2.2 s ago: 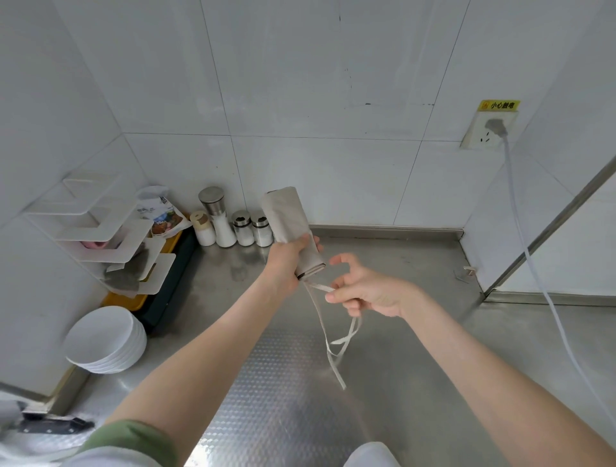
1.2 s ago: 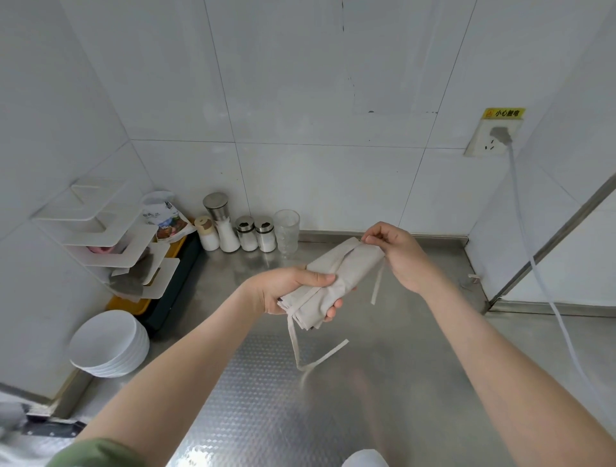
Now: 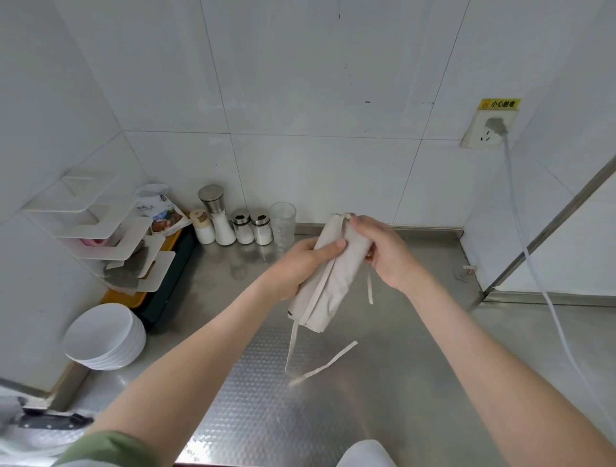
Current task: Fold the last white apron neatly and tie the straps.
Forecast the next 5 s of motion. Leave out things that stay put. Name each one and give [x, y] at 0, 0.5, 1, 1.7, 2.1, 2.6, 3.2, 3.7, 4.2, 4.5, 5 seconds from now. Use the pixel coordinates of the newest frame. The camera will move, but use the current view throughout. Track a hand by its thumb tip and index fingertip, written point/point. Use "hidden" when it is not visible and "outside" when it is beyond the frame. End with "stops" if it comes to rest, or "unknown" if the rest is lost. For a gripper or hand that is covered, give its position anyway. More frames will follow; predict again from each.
folded white apron with straps: [332, 272] [327, 278] [321, 245] [295, 253] [312, 259] [322, 265] [317, 266] [321, 261] [347, 254] [350, 248] [340, 251]
left hand: [346, 243]/[348, 254] [339, 239]/[350, 262] [303, 213]/[321, 228] [274, 235]/[285, 239] [296, 228]/[323, 240] [303, 229]/[333, 242] [296, 226]/[329, 246] [312, 236]/[330, 247] [291, 275]/[301, 273] [295, 254]/[289, 258] [327, 260]/[330, 252]
right hand: [344, 220]/[346, 229] [352, 251]/[343, 251] [333, 260]/[317, 258] [325, 284]/[324, 286] [341, 253]/[325, 268] [332, 257]/[324, 250] [329, 246]/[304, 251] [319, 263]/[320, 264] [349, 257]/[349, 253] [351, 252]/[353, 248] [355, 255]/[342, 252]

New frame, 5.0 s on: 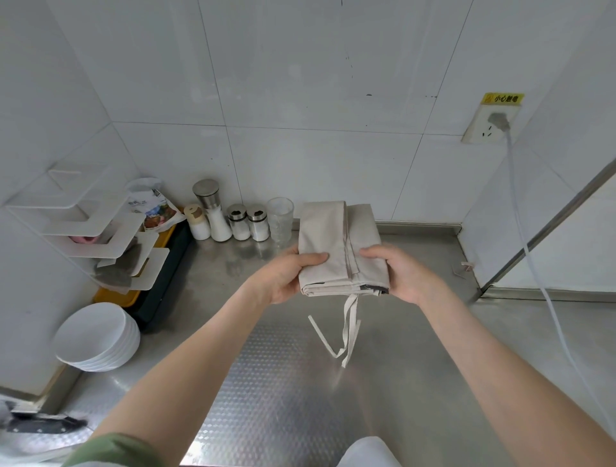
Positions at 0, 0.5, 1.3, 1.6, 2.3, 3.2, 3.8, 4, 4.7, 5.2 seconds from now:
folded white apron with straps: [342, 249] [341, 269] [329, 275] [341, 269] [341, 268] [359, 245] [334, 243] [332, 254] [346, 280] [338, 270]
left hand: [329, 258]/[331, 249] [322, 265]/[333, 261] [324, 256]/[321, 258] [316, 216]/[343, 243] [312, 252]/[312, 246] [337, 240]/[348, 230] [331, 199]/[350, 225] [345, 236]/[346, 243] [350, 276]/[338, 274] [350, 272]/[308, 232]
right hand: [357, 254]/[344, 250] [358, 268]/[346, 255] [355, 270]/[344, 259] [333, 270]/[331, 240] [364, 263]/[356, 260] [357, 242]/[358, 234] [336, 266]/[329, 222] [342, 276]/[318, 240] [363, 225]/[359, 239] [343, 271]/[353, 271]

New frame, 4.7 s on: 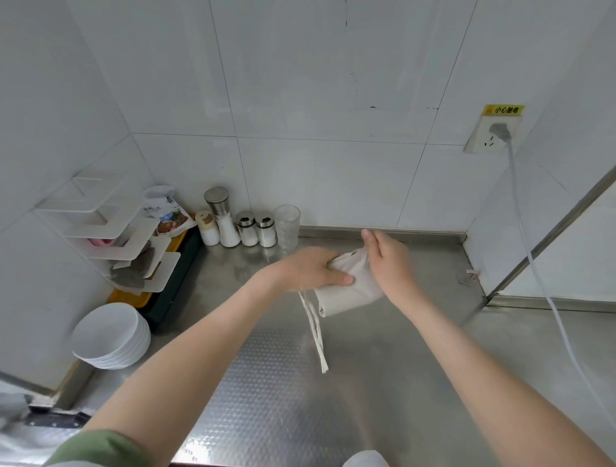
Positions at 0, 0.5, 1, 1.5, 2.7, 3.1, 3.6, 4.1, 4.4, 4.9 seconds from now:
folded white apron with straps: [348, 283] [341, 273] [341, 278] [351, 288] [336, 266] [349, 302] [331, 340] [339, 345] [334, 348] [330, 347]
left hand: [353, 279]/[341, 277] [352, 275]/[312, 236] [343, 276]/[333, 264] [345, 286]/[345, 252] [321, 261]/[330, 262] [324, 281]/[318, 299] [329, 331]/[333, 344] [332, 338]/[336, 337] [326, 332]/[323, 320] [362, 352]/[363, 356]
right hand: [366, 230]/[362, 244] [346, 274]/[356, 275] [343, 283]/[336, 247] [345, 269]/[339, 254] [346, 267]/[352, 259] [350, 297]/[354, 305] [335, 339]/[349, 340] [337, 348]/[338, 340] [369, 336]/[383, 353] [385, 357]/[387, 358]

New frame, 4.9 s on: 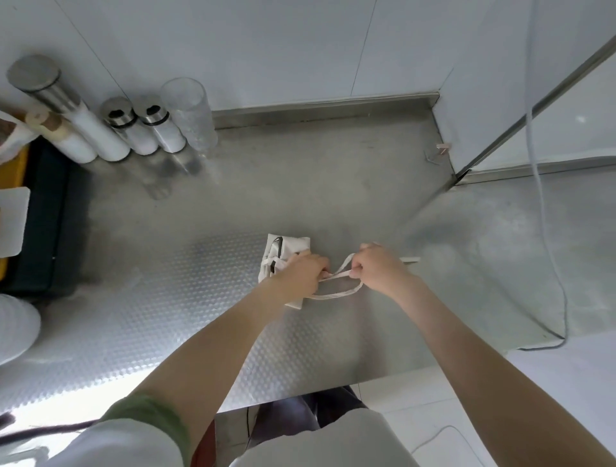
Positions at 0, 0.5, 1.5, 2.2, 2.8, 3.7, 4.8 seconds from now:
left hand: [322, 269]/[324, 271] [324, 263]/[322, 267] [305, 243]/[306, 245] [296, 256]/[301, 265] [237, 236]/[266, 237] [276, 262]/[264, 244] [265, 239]/[253, 220]
right hand: [349, 269]/[350, 268] [338, 242]/[356, 254] [305, 275]/[303, 273] [308, 239]/[301, 240] [313, 273]/[316, 248] [305, 267]/[310, 276] [275, 261]/[270, 263]

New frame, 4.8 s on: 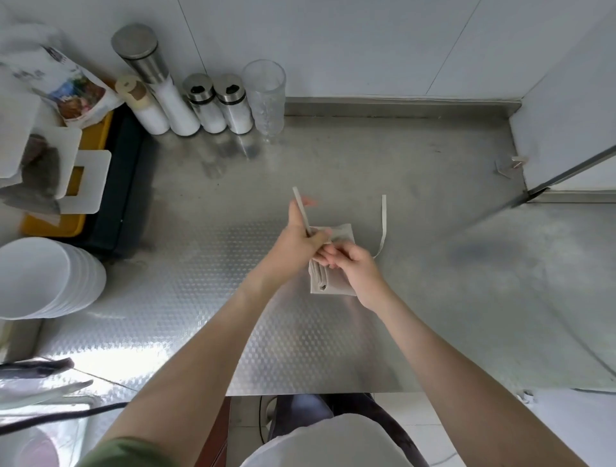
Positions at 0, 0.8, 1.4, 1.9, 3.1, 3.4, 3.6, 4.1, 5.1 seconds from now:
left hand: [328, 231]/[318, 210] [345, 238]/[341, 235] [334, 242]/[343, 250] [334, 243]/[340, 255] [331, 246]/[328, 241] [337, 251]/[332, 255] [337, 250]/[338, 252] [312, 248]/[301, 258] [305, 251]/[303, 251]
right hand: [329, 254]/[325, 255] [342, 242]/[340, 245] [359, 238]/[351, 235] [353, 249]/[340, 239] [345, 250]/[349, 248] [348, 238]/[338, 246] [346, 249]/[340, 250] [364, 256]/[372, 247] [340, 243]/[340, 244]

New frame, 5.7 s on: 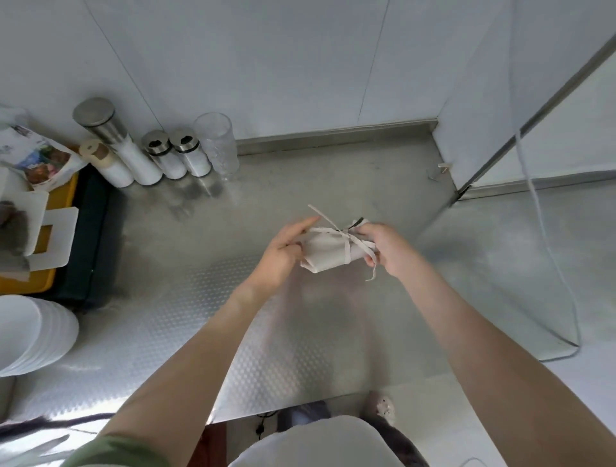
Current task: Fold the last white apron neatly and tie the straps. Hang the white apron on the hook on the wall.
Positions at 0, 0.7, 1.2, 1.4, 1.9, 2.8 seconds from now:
folded white apron with straps: [335, 248] [555, 246] outside hidden hidden hidden
left hand: [301, 253]/[316, 219] [551, 225]/[547, 234] outside unknown
right hand: [350, 232]/[356, 236] [553, 246]/[574, 253] outside unknown

